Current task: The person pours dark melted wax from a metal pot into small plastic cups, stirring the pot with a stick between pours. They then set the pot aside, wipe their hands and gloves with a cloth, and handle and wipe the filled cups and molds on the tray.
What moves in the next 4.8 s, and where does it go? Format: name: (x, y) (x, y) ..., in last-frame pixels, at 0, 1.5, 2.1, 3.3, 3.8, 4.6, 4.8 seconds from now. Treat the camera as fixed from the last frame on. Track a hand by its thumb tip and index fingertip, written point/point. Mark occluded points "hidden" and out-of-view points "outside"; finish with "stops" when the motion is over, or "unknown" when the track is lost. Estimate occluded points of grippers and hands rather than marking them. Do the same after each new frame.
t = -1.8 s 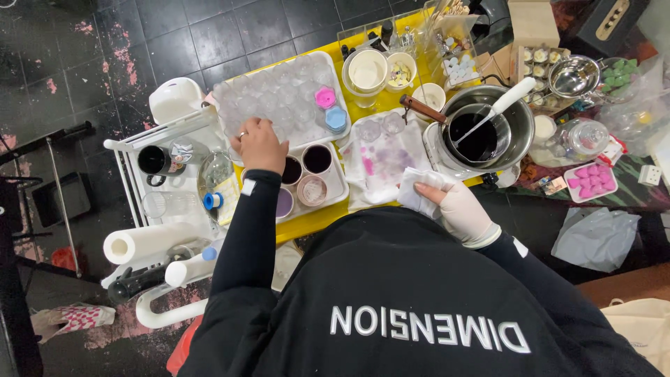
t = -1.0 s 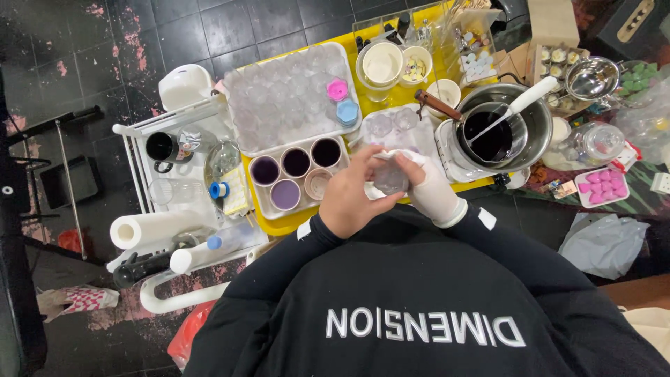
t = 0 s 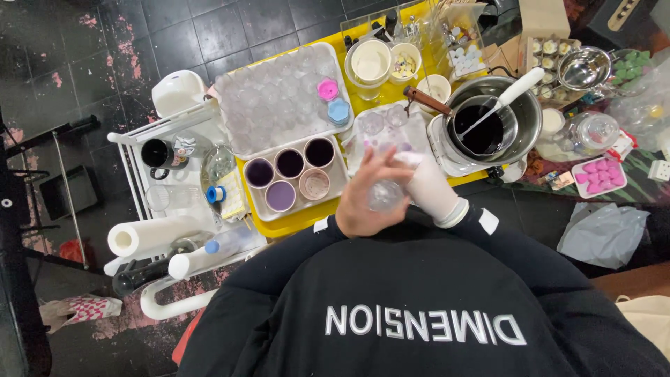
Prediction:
white wiping cloth: (406, 160) (417, 147) (427, 169) (383, 190) (451, 178) (436, 182) (422, 182)
small clear plastic cup: (384, 195) (377, 159) (405, 183) hidden (377, 159) (372, 150) (372, 150)
left hand: (405, 202)/(388, 154) (396, 174)/(352, 124) (412, 198)/(403, 153) (353, 157)/(374, 134) (388, 175)/(372, 133) (372, 150)/(349, 118) (291, 140)/(264, 124)
right hand: (390, 169)/(380, 162) (425, 139)/(408, 128) (427, 156)/(403, 147) (397, 199)/(371, 190) (464, 176)/(448, 167) (450, 179)/(436, 171) (433, 178)/(422, 170)

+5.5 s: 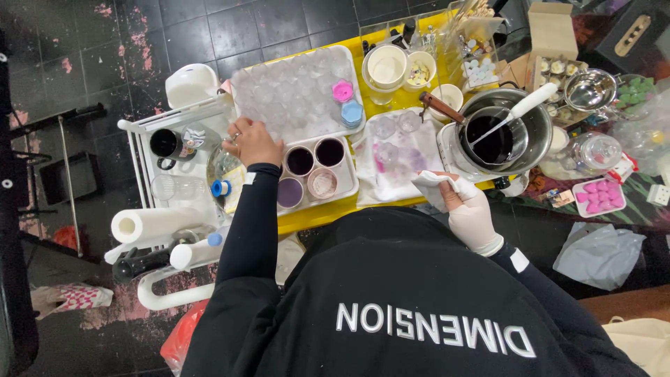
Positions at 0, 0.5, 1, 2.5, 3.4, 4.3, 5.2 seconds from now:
white wiping cloth: (430, 187) (422, 175) (425, 181) (447, 158) (398, 188) (391, 168) (424, 195)
small clear plastic cup: hidden (376, 162) (399, 177) (392, 188) hidden hidden (383, 167)
left hand: (282, 142)/(259, 130) (396, 177)/(386, 152) (412, 184)/(412, 166) (383, 157)/(404, 151) (363, 146)/(408, 162) (367, 150)/(402, 144) (339, 140)/(388, 147)
right hand: (440, 185)/(428, 176) (434, 181)/(424, 163) (432, 189)/(424, 166) (480, 149)/(457, 138) (403, 205)/(385, 196) (398, 189)/(386, 161) (431, 198)/(422, 193)

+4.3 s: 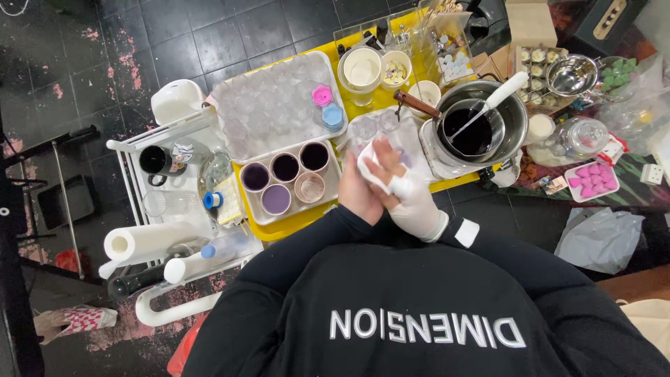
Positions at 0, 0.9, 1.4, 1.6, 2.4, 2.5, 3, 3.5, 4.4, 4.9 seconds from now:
white wiping cloth: (372, 168) (408, 191) (399, 159) (401, 161) (445, 190) (447, 192) (434, 192) (404, 193) (396, 174) (398, 172)
small clear plastic cup: hidden (364, 167) (394, 188) (401, 192) (402, 152) (404, 148) (399, 144) (399, 144) hidden hidden
left hand: (349, 152)/(383, 143) (318, 144)/(367, 147) (418, 198)/(399, 173) (423, 198)/(403, 175) (410, 165)/(407, 138) (408, 160)/(405, 134) (380, 155)/(373, 135) (261, 154)/(232, 147) (376, 195)/(361, 158) (383, 169)/(364, 137)
right hand: (381, 188)/(365, 161) (414, 194)/(406, 190) (418, 156)/(393, 150) (413, 158)/(387, 156) (466, 172)/(441, 166) (468, 174)/(443, 169) (453, 175)/(429, 170) (417, 174)/(396, 174) (411, 162)/(386, 156) (412, 171)/(396, 168)

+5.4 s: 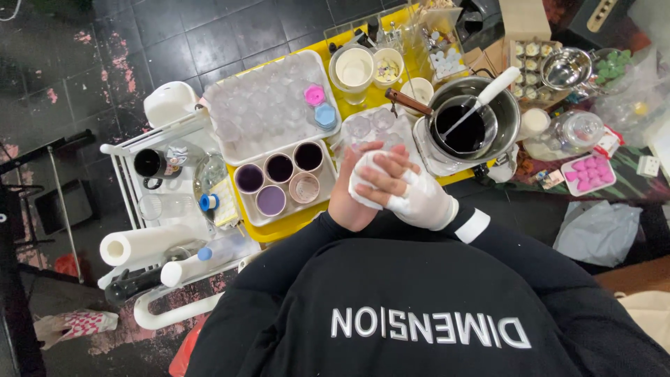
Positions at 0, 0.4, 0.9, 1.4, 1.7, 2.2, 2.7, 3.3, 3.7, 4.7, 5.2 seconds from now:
white wiping cloth: (368, 178) (385, 173) (402, 199) (433, 160) (435, 149) (392, 181) (387, 180) (347, 186) (345, 132) (310, 202) (297, 182)
small clear plastic cup: hidden hidden hidden (378, 151) (390, 156) hidden hidden (330, 144) (320, 150) (301, 162) (299, 163)
left hand: (343, 149)/(378, 145) (376, 164)/(394, 153) (372, 156)/(409, 155) (391, 157)/(382, 132) (379, 151)/(385, 134) (371, 142)/(407, 137) (365, 139)/(404, 136) (321, 127)/(351, 124) (291, 127)/(333, 134) (275, 144)/(321, 139) (279, 148)/(332, 152)
right hand: (379, 195)/(358, 188) (392, 190)/(375, 175) (404, 212)/(389, 205) (452, 149)/(433, 144) (452, 150)/(438, 133) (401, 183)/(382, 178) (406, 168)/(392, 151) (367, 182)/(338, 173) (354, 150)/(349, 117) (326, 205)/(300, 195) (321, 193)/(287, 174)

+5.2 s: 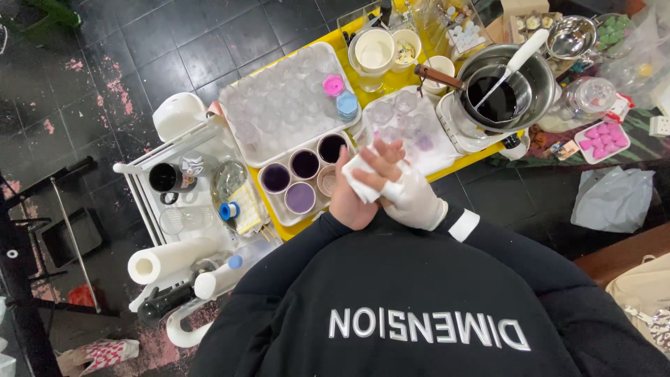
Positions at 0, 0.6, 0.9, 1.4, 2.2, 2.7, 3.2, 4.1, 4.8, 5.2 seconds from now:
white wiping cloth: (363, 178) (362, 190) (405, 173) (389, 199) (453, 176) (466, 175) (543, 152) (476, 157) (451, 157) (437, 126)
small clear plastic cup: (361, 160) (360, 161) (359, 162) (360, 156) (421, 181) (426, 180) (433, 160) (405, 158) stops
left hand: (344, 146)/(396, 144) (337, 144)/(401, 148) (333, 144)/(369, 141) (378, 158)/(379, 142) (445, 184)/(427, 166) (451, 183)/(435, 164) (444, 172)/(439, 148) (328, 128)/(311, 110) (334, 118)/(318, 99) (384, 143)/(368, 128)
right hand: (385, 187)/(356, 171) (377, 192)/(355, 187) (395, 186)/(391, 166) (406, 196)/(382, 188) (454, 171)/(428, 160) (467, 170)/(440, 166) (554, 144)/(526, 131) (482, 149)/(460, 141) (457, 149)/(437, 143) (440, 137)/(427, 121)

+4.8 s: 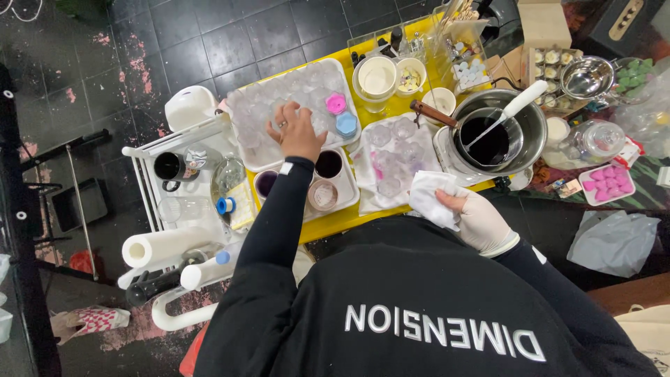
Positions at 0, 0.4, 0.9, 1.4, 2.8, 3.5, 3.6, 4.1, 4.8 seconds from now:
white wiping cloth: (432, 198) (420, 168) (396, 178) (393, 186) (389, 183) (402, 172) (405, 174) (423, 177) (432, 207)
small clear plastic cup: hidden (354, 168) (383, 189) (379, 192) hidden hidden (395, 182) (398, 185) (399, 204)
left hand: (326, 138)/(312, 118) (369, 175)/(355, 158) (384, 194)/(382, 170) (381, 193)/(384, 168) (381, 155)/(409, 143) (377, 159)/(394, 141) (385, 165)/(385, 143) (421, 189)/(383, 139) (417, 213)/(407, 180)
right hand: (438, 192)/(421, 181) (422, 179)/(412, 161) (403, 193)/(385, 169) (408, 196)/(387, 172) (403, 196)/(380, 176) (414, 185)/(400, 159) (414, 188)/(403, 161) (435, 190)/(405, 164) (429, 191)/(413, 188)

